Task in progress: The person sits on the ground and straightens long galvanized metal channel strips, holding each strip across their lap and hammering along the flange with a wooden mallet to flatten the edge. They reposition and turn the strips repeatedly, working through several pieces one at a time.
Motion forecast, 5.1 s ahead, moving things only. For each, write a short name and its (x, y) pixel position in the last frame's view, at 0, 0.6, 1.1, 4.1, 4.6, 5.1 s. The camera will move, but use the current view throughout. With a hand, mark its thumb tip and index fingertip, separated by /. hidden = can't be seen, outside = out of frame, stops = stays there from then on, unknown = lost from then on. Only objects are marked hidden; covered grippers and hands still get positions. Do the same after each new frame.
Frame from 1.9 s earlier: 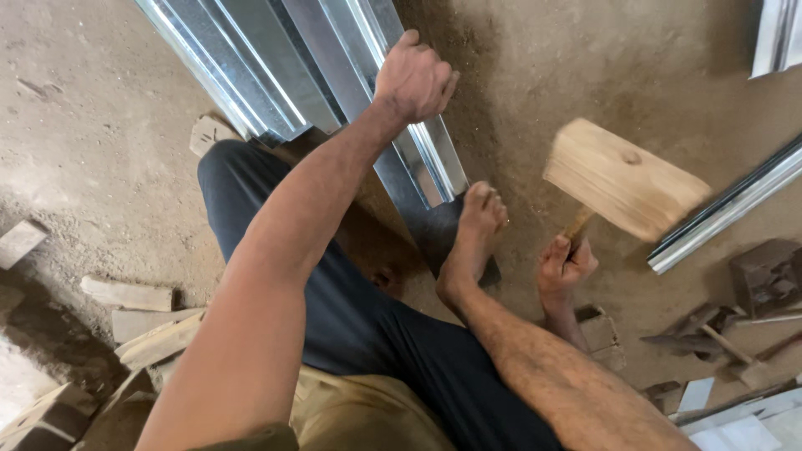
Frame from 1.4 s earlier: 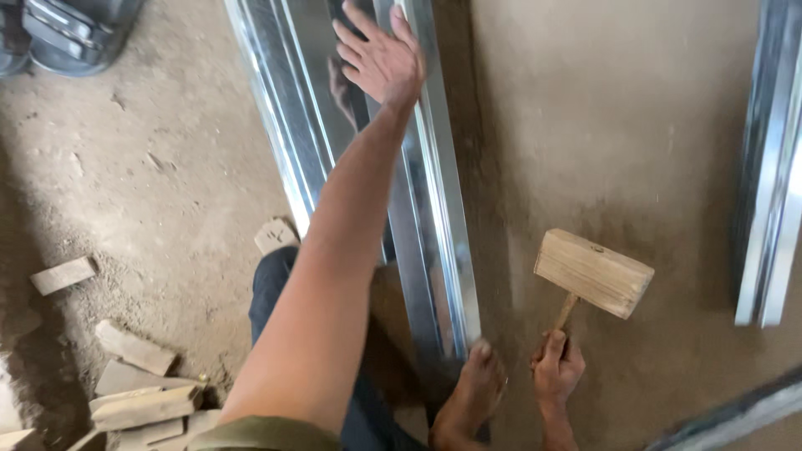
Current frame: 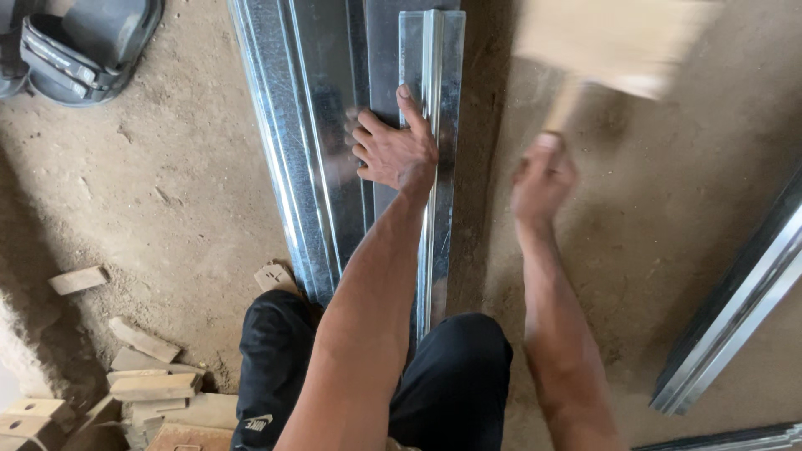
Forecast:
wooden mallet: (608, 48) (608, 125) (515, 202) outside outside (519, 413)
galvanized metal channel strip: (430, 188) (432, 179) (430, 197) hidden hidden (418, 302)
right hand: (540, 150)/(519, 158) (540, 207)/(536, 204) (494, 256)/(506, 250) (437, 409)/(432, 402) (432, 418)/(433, 408) (472, 399)/(490, 393)

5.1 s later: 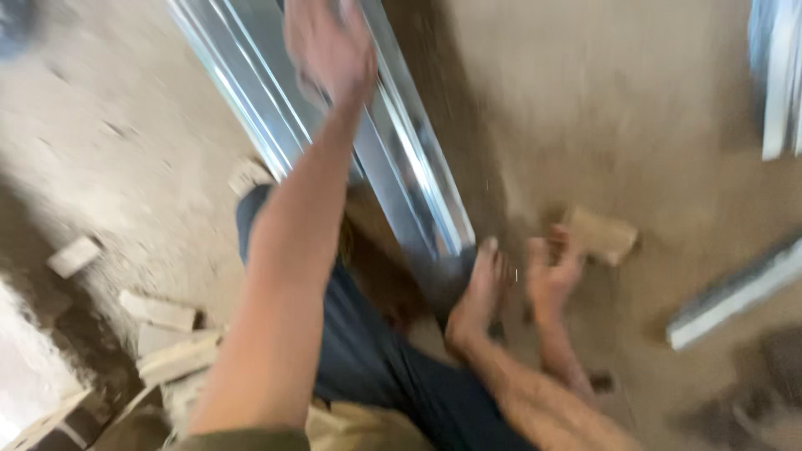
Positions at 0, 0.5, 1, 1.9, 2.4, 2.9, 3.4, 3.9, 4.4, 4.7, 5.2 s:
wooden mallet: (598, 237) (598, 237) (598, 237) (598, 237) (598, 237) (598, 237) (598, 237) (598, 237) (600, 235) (600, 250) (577, 312)
galvanized metal channel strip: (401, 125) outside outside outside stops
galvanized metal channel strip: (782, 75) (782, 75) (782, 75) outside outside outside (348, 37) (368, 70) (405, 140) (414, 163) (422, 172)
left hand: outside (354, 14)/(284, 22) (355, 11)/(283, 20) outside outside (384, 57)/(313, 40) outside (392, 16)/outside (485, 181)/(442, 178) (491, 167)/(446, 179) (489, 166)/(447, 179)
right hand: (528, 238)/(549, 226) (501, 164)/(510, 146) (553, 93)/(573, 73) (747, 159)/(729, 159) (510, 148)/(533, 129) (422, 227)/(452, 175) (429, 222)/(461, 184) (448, 240)/(471, 215) (552, 290)/(578, 289) (572, 330)/(584, 321) (493, 273)/(497, 262)

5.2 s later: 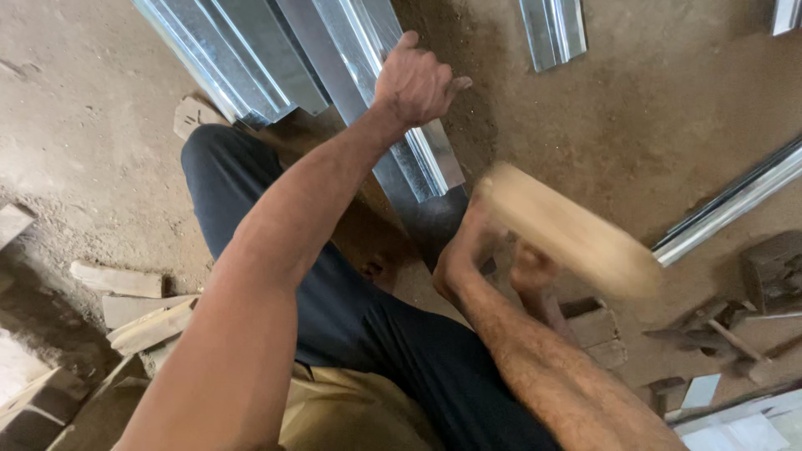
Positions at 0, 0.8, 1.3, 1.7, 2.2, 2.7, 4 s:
wooden mallet: (566, 233) (522, 180) (615, 133) outside outside hidden outside
galvanized metal channel strip: (391, 85) (391, 84) (382, 58) outside outside outside outside
left hand: (468, 81)/(421, 101) (468, 83)/(424, 101) (457, 99)/(442, 99) outside outside outside outside
right hand: (477, 202)/(480, 190) (484, 198)/(478, 201) (569, 215)/(556, 231) (526, 54)/(517, 72) outside outside outside

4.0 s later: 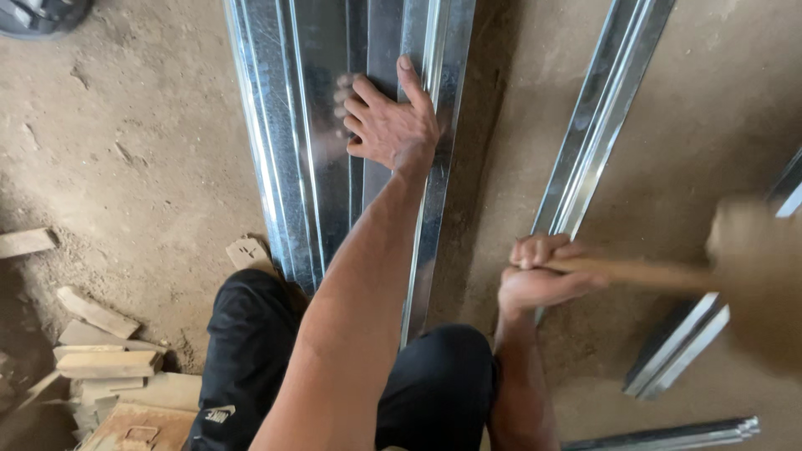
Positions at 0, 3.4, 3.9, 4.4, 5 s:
wooden mallet: (746, 278) (545, 421) outside (458, 429) (481, 424)
galvanized metal channel strip: (430, 157) hidden hidden hidden (445, 245)
right hand: (574, 267)/(537, 247) (479, 434)/(468, 420) (422, 412)/(409, 406) (412, 405)/(410, 398) (465, 376)/(477, 371)

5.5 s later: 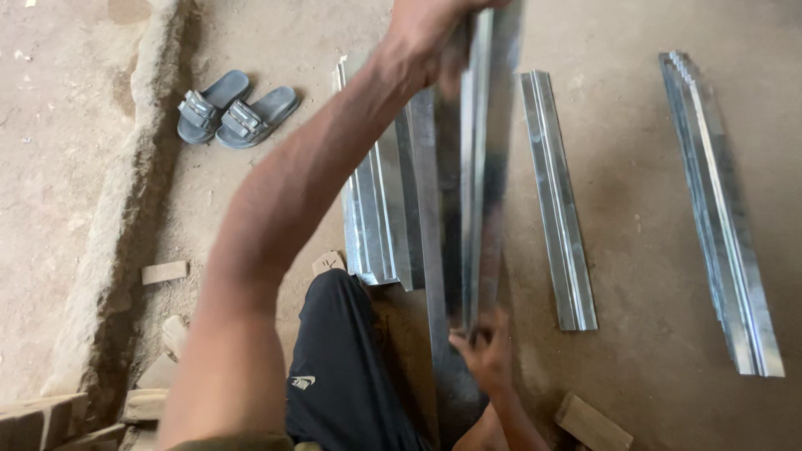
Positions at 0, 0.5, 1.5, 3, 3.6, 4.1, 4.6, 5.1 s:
wooden mallet: (593, 425) (593, 425) (593, 425) (669, 446) (595, 311) (488, 108) (493, 85) (624, 92)
galvanized metal channel strip: (476, 157) (439, 205) (458, 267) (461, 299) (456, 232) (450, 176) (450, 167) (451, 167)
left hand: (508, 26)/(493, 28) (464, 188)/(417, 154) (504, 286)/(493, 271) (517, 316)/(483, 318) (439, 146)/(410, 145) (426, 125)/(409, 155) stops
right hand: (453, 336)/(492, 298) (449, 344)/(487, 319) (550, 442)/outside (525, 408)/(521, 416) (561, 347)/(552, 353) (497, 140)/(482, 151) (524, 96)/(506, 122) (545, 121)/(521, 138)

